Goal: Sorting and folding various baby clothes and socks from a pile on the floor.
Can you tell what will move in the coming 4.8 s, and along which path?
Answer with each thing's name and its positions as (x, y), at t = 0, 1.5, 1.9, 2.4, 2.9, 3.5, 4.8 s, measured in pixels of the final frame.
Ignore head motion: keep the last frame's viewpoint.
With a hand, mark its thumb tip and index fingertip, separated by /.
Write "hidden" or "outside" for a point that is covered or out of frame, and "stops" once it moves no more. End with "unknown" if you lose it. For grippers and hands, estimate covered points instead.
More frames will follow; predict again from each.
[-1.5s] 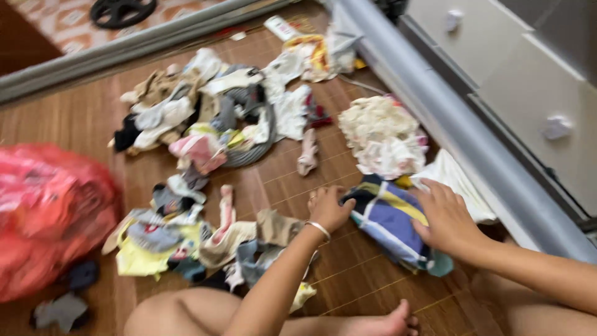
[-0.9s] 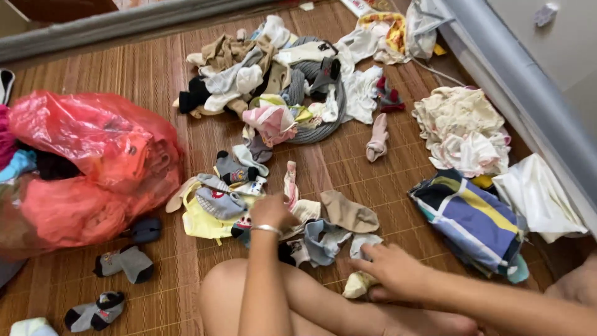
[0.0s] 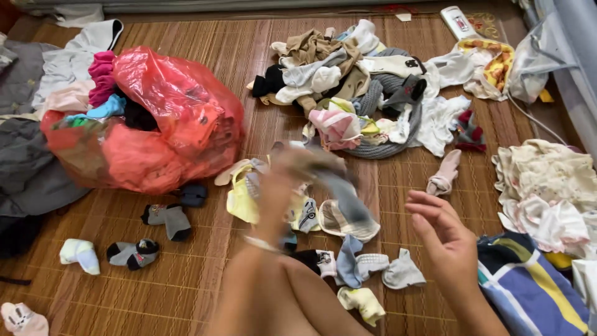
tan sock: (312, 166) (148, 129) (140, 123) stops
pink baby hat: (336, 128) (336, 128) (336, 128) (329, 125) (391, 200) (417, 232) (375, 209)
small pale yellow sock: (362, 303) (362, 303) (359, 262) (369, 276) stops
left hand: (297, 165)/(308, 155) (176, 137)/(156, 141) (157, 128)/(145, 129) (330, 112)/(323, 122) (382, 216)/(388, 197) (419, 254)/(426, 240) (415, 202)/(415, 184)
right hand: (415, 218)/(407, 207) (368, 280)/(365, 249) (376, 274)/(374, 251) (382, 253)/(386, 239) (408, 205)/(412, 182) (391, 248)/(389, 244) (372, 262)/(362, 236)

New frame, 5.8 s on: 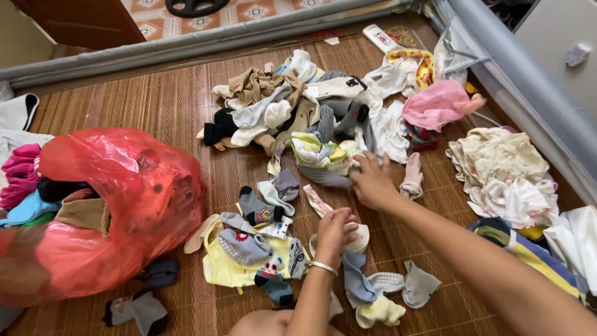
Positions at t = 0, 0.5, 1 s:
gray ribbed tights: (334, 174) (460, 185) outside
left hand: (344, 211)/(348, 210) (372, 215)/(363, 204) (280, 232)/(310, 211)

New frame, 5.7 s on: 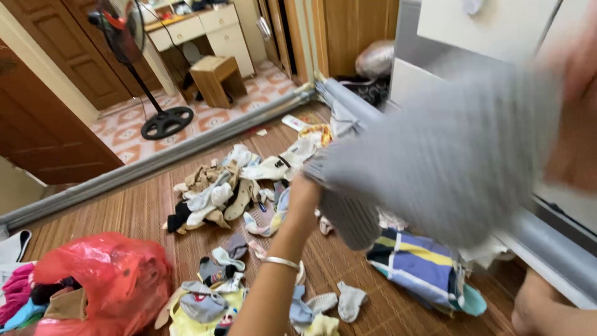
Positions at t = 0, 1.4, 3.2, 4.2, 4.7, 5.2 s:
gray ribbed tights: (434, 159) (416, 269) outside outside hidden hidden
left hand: (326, 166)/(330, 164) (415, 323)/(419, 268) unknown
right hand: (565, 191)/(498, 161) (422, 244)/(416, 227) outside outside unknown

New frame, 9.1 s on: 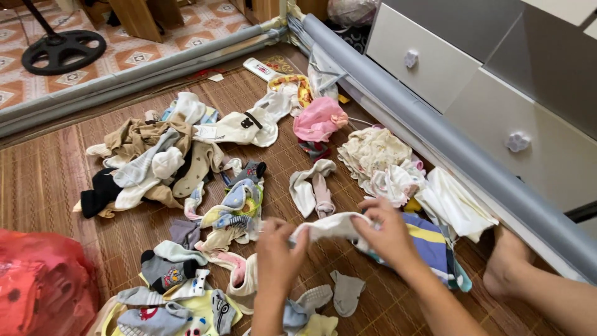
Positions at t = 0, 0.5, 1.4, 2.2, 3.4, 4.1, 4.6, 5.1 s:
white washcloth: (331, 227) (362, 161) (385, 146) stops
cream bear socks with tag: (229, 129) (229, 129) (227, 120) (273, 208) outside outside outside outside
black sock with white cuff: outside outside outside outside outside outside outside (321, 276)
light blue sock: (294, 315) (294, 315) (294, 315) (294, 315) (294, 315) (320, 288) (330, 318) (330, 318)
pale gray grip sock: (315, 298) (315, 298) hidden hidden hidden (322, 281) (343, 251) (343, 251)
light gray ankle sock: (347, 293) (347, 293) (347, 293) (347, 293) (347, 293) (376, 280) (372, 275) (372, 275)
yellow baby bib: outside outside outside outside outside outside outside (221, 295)
gray sock with red motif: (152, 319) (152, 319) (152, 319) (152, 319) (152, 319) (152, 319) outside (205, 304)
left hand: (307, 231)/(296, 233) (272, 216)/(292, 210) (260, 221)/(261, 215) (280, 227)/(286, 211) outside outside (194, 311)/(135, 318) (272, 268)/(260, 261)
right hand: (352, 222)/(358, 222) (379, 157)/(390, 142) (252, 152)/(248, 132) (318, 198)/(311, 177) (302, 294)/(292, 266) (326, 302)/(314, 265) (294, 316)/(278, 309) (333, 253)/(324, 245)

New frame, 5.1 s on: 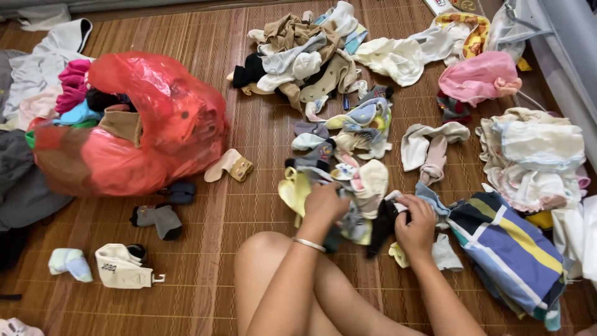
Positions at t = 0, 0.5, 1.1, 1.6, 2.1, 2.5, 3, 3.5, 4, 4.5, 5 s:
black sock with white cuff: (383, 222) (386, 221) (424, 190) (407, 146) stops
light blue sock: (430, 199) (430, 199) (434, 189) (436, 185) (416, 187) (406, 184) stops
pale gray grip sock: (413, 218) (413, 218) (413, 218) (413, 218) (397, 210) (394, 195) stops
yellow baby bib: (297, 191) (316, 213) stops
gray sock with red motif: (281, 191) (335, 200) (335, 200) (335, 200) (335, 200) (335, 200) (335, 200) (335, 200) (335, 200) (340, 189) (339, 171)
pale mint sock: (308, 142) (302, 139) (296, 146) (300, 151) (299, 149) (308, 145) (329, 166) (318, 151) (325, 157) (327, 156) hidden
pink and white sock: (350, 166) (350, 166) (350, 166) (350, 166) (350, 166) (350, 166) (350, 166) (390, 175) (374, 158) stops
cream ribbed sock: (371, 185) (371, 185) (371, 185) (371, 185) (371, 185) (371, 185) (371, 185) (419, 182) (406, 166) stops
left hand: (342, 195)/(334, 185) (298, 150)/(289, 147) (329, 162)/(326, 155) (303, 161)/(286, 146) (318, 172)/(303, 154) (300, 141)/(301, 137) (336, 186)/(333, 168) (321, 155)/(325, 146) (322, 150)/(326, 145) (297, 140)/(298, 136) (293, 141)/(293, 137)
right hand: (402, 213)/(398, 201) (404, 206)/(401, 197) (448, 170)/(445, 165) (434, 218)/(448, 204) (410, 219)/(412, 213) (415, 201)/(419, 192) (358, 194)/(371, 176) (432, 191)/(449, 181) (367, 195)/(369, 195) (352, 188)/(356, 186) (360, 171)/(357, 172)

